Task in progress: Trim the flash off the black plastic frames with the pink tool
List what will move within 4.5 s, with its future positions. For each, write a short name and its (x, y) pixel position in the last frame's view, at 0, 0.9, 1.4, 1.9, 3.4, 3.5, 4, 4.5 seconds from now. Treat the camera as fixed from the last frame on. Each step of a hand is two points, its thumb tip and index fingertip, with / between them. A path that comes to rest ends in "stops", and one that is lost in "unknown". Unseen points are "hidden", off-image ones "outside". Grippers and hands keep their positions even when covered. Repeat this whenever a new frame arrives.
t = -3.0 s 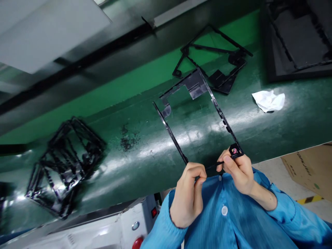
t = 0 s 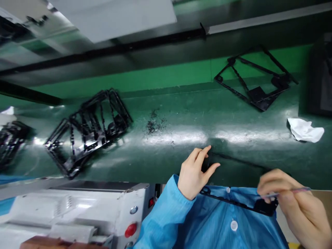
black plastic frame: (239, 183) (235, 177) stops
pink trimming tool: (284, 192) (227, 166) (225, 168) (223, 168) (224, 166) stops
left hand: (216, 162)/(212, 147) (206, 160)/(207, 162) stops
right hand: (270, 180)/(254, 191) (216, 160)/(214, 163) (215, 161)/(214, 167) (218, 160)/(209, 163) stops

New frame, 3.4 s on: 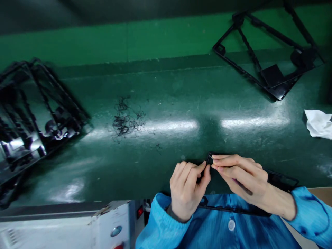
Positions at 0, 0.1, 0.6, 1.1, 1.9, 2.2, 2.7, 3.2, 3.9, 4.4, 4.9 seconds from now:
black plastic frame: (245, 185) (245, 185) (246, 185) (246, 185) (248, 190) (248, 190) (249, 203) outside outside outside outside
pink trimming tool: (233, 178) (233, 178) (234, 178) (234, 177) (234, 174) (234, 174) (270, 176) (260, 221) (258, 222) (247, 191) (274, 217)
left hand: (206, 164)/(208, 169) (205, 164)/(208, 169) (205, 164)/(208, 168) (205, 165)/(208, 168) (207, 164)/(208, 169) (207, 164)/(208, 169) (205, 171)/(207, 171) (214, 238)/outside (241, 224)/(266, 244) (234, 207)/(251, 215) (237, 200)/(256, 217)
right hand: (223, 169)/(214, 176) (223, 169)/(213, 176) (224, 168)/(213, 175) (225, 167)/(214, 174) (221, 164)/(219, 174) (221, 164)/(219, 173) (260, 173)/(243, 172) (263, 228)/(260, 248) (270, 246)/(247, 226) (249, 205)/(241, 211) outside/(256, 230)

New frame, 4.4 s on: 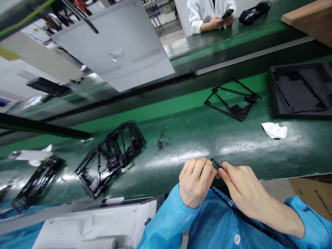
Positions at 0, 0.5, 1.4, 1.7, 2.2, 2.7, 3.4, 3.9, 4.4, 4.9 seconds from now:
black plastic frame: (228, 194) (229, 192) (229, 191) (229, 191) (235, 188) (235, 183) (209, 137) (220, 133) (214, 132) (209, 135)
pink trimming tool: (221, 166) (224, 165) (222, 163) (223, 162) (240, 156) (258, 162) (269, 162) (260, 160) (259, 161) (255, 160)
left hand: (207, 162)/(214, 165) (209, 161)/(213, 161) (207, 159)/(214, 163) (211, 163)/(216, 167) (227, 170)/(233, 174) (246, 161)/(244, 156) (248, 175)/(249, 173) (238, 173)/(242, 175) (212, 162)/(219, 167) (218, 179)/(227, 185)
right hand: (220, 170)/(222, 181) (225, 170)/(223, 180) (221, 168)/(220, 176) (223, 168)/(219, 173) (231, 157)/(236, 175) (247, 160)/(236, 174) (253, 157)/(251, 173) (248, 159)/(239, 165) (247, 158)/(240, 166) (244, 158)/(237, 165)

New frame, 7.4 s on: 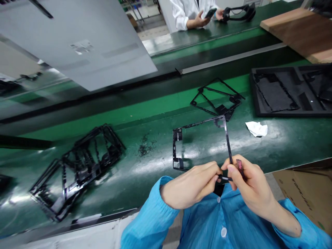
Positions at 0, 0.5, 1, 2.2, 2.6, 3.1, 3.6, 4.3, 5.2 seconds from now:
pink trimming tool: (239, 165) (240, 167) (241, 166) (241, 166) (241, 166) (242, 166) (240, 167) (240, 163) (245, 178)
left hand: (217, 177)/(218, 185) (218, 179)/(219, 187) (218, 177)/(219, 186) (217, 180)/(215, 187) (220, 181)/(218, 189) (220, 179)/(218, 188) (220, 184)/(220, 189) (218, 179)/(225, 180) (215, 188)/(220, 187)
right hand: (227, 164)/(223, 173) (228, 165)/(223, 172) (230, 166)/(225, 173) (229, 166)/(224, 173) (229, 166)/(225, 172) (230, 165)/(225, 172) (229, 167)/(224, 174) (232, 163)/(227, 172) (233, 176)/(227, 181)

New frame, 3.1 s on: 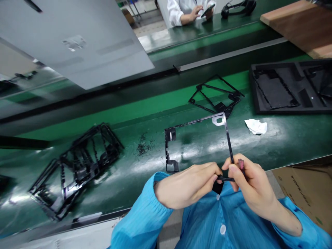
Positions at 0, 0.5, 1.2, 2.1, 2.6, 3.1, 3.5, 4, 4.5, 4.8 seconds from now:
black plastic frame: (198, 147) (198, 148) (200, 146) (200, 146) (194, 146) (188, 150) (191, 149) (195, 150) (192, 149) (201, 147)
pink trimming tool: (241, 165) (239, 165) (239, 161) (244, 177) (246, 172) (244, 177) (246, 174) (242, 182) (248, 172) (244, 183)
left hand: (218, 178)/(216, 186) (218, 182)/(219, 188) (216, 178)/(224, 179) (214, 187)/(218, 186) (214, 187)/(216, 184) (213, 180)/(215, 190) (211, 179)/(214, 188) (213, 184)/(217, 189) (215, 187)/(216, 190) (214, 189)/(218, 189)
right hand: (228, 163)/(224, 171) (228, 165)/(222, 173) (230, 161)/(225, 170) (231, 175)/(226, 180) (233, 170)/(229, 180) (230, 177)/(225, 182) (232, 173)/(227, 181) (228, 179)/(225, 184) (234, 171)/(228, 180) (229, 181)/(225, 184)

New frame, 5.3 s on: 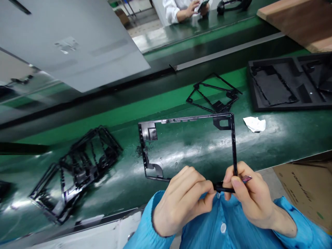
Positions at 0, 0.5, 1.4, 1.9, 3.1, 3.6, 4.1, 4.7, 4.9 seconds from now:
black plastic frame: (188, 151) (196, 147) (185, 154) (185, 153) (197, 148) stops
pink trimming tool: (246, 179) (245, 183) (242, 180) (242, 172) (242, 167) (240, 166) (243, 166) (245, 170) (246, 170)
left hand: (210, 183)/(213, 193) (211, 191)/(215, 190) (206, 185)/(209, 195) (193, 181)/(199, 193) (206, 178)/(211, 176) (209, 176)/(216, 180) (207, 176)/(215, 179) stops
right hand: (231, 177)/(225, 184) (228, 181)/(225, 185) (227, 178)/(224, 188) (229, 173)/(226, 186) (230, 166)/(226, 176) (230, 164)/(226, 174) (231, 165)/(226, 174) (231, 168)/(226, 176) (232, 168)/(227, 175)

